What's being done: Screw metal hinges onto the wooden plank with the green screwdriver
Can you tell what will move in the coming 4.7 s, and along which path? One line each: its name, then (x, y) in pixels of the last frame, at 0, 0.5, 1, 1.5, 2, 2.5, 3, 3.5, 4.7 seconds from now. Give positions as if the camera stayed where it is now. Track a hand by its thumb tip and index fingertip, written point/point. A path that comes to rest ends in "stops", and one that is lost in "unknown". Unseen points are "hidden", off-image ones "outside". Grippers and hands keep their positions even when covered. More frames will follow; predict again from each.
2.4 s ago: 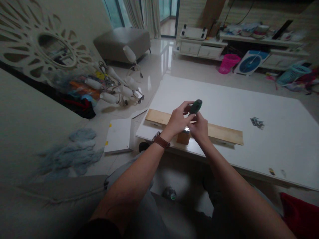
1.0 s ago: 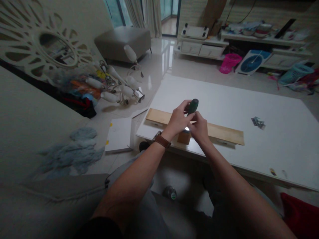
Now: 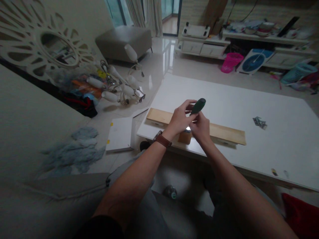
green screwdriver: (196, 109) (223, 114) (242, 120) (243, 120) (243, 120) (242, 120) (243, 120) (242, 120) (254, 120)
small metal screw: hidden hidden hidden hidden hidden hidden hidden (183, 127) (207, 146)
left hand: (196, 115)/(199, 103) (184, 124)/(187, 123) (182, 125)/(183, 127) (185, 125)/(182, 126) (184, 126)/(180, 128) (185, 125)/(178, 127) (182, 127)/(181, 129) (184, 125)/(178, 127) (207, 145)/(203, 145)
right hand: (190, 120)/(188, 113) (207, 118)/(211, 113) (226, 123)/(228, 119) (229, 126)/(230, 121) (230, 126)/(230, 121) (230, 127)/(230, 122) (230, 127)/(230, 123) (230, 127)/(229, 123) (240, 128)/(239, 122)

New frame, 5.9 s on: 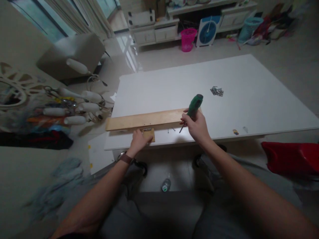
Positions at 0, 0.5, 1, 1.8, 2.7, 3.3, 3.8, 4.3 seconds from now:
green screwdriver: (193, 109) (189, 116) (184, 111) (173, 114) (168, 124) (170, 121) (171, 119) (174, 106)
small wooden block with metal hinge: (150, 135) (150, 137) (156, 144) (156, 140) (147, 135) (154, 124) (156, 119) (155, 119)
left hand: (151, 136)/(142, 132) (151, 136)/(145, 133) (159, 136)/(159, 138) (160, 138)/(158, 136) (156, 134)/(155, 121) (162, 131)/(159, 119) (157, 126)/(161, 124) (155, 126)/(162, 124)
right hand: (182, 114)/(184, 112) (181, 120)/(183, 121) (175, 114)/(176, 113) (165, 117)/(169, 112) (158, 129)/(161, 127) (161, 125)/(167, 126) (164, 121)/(169, 122) (167, 107)/(174, 101)

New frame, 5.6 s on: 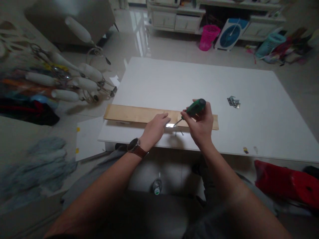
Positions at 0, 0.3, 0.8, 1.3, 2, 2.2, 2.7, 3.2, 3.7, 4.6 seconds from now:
green screwdriver: (192, 110) (188, 109) (185, 108) (186, 110) (187, 110) (189, 112) (187, 110) stops
left hand: (165, 124)/(171, 123) (165, 124)/(171, 123) (173, 125)/(179, 121) (175, 122)/(178, 124) (175, 123)/(179, 124) (174, 123)/(178, 125) (174, 123)/(177, 125) (174, 123)/(178, 124) stops
right hand: (181, 112)/(190, 100) (179, 115)/(190, 98) (181, 117)/(188, 102) (175, 118)/(182, 109) (177, 118)/(181, 113) (175, 118)/(181, 113) (176, 118)/(182, 115) (177, 119)/(182, 115) (176, 117)/(182, 114) (178, 119)/(179, 113)

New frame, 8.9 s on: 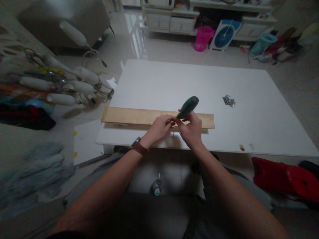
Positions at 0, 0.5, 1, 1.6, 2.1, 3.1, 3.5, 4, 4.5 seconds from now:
green screwdriver: (186, 109) (185, 108) (180, 107) (179, 105) (182, 106) (191, 108) (195, 104) (188, 104) (182, 115)
left hand: (172, 123)/(176, 123) (172, 122)/(175, 123) (174, 122)/(175, 124) (174, 122)/(175, 123) (173, 122)/(175, 124) (169, 127)/(174, 127) (170, 126)/(172, 128) (171, 127)/(172, 128) (171, 124)/(174, 124)
right hand: (175, 117)/(178, 114) (175, 116)/(179, 113) (174, 118)/(178, 112) (174, 118)/(178, 111) (173, 117)/(177, 113) (181, 112)/(183, 106) (183, 109)/(187, 105) (183, 113)/(185, 110) (177, 118)/(180, 119)

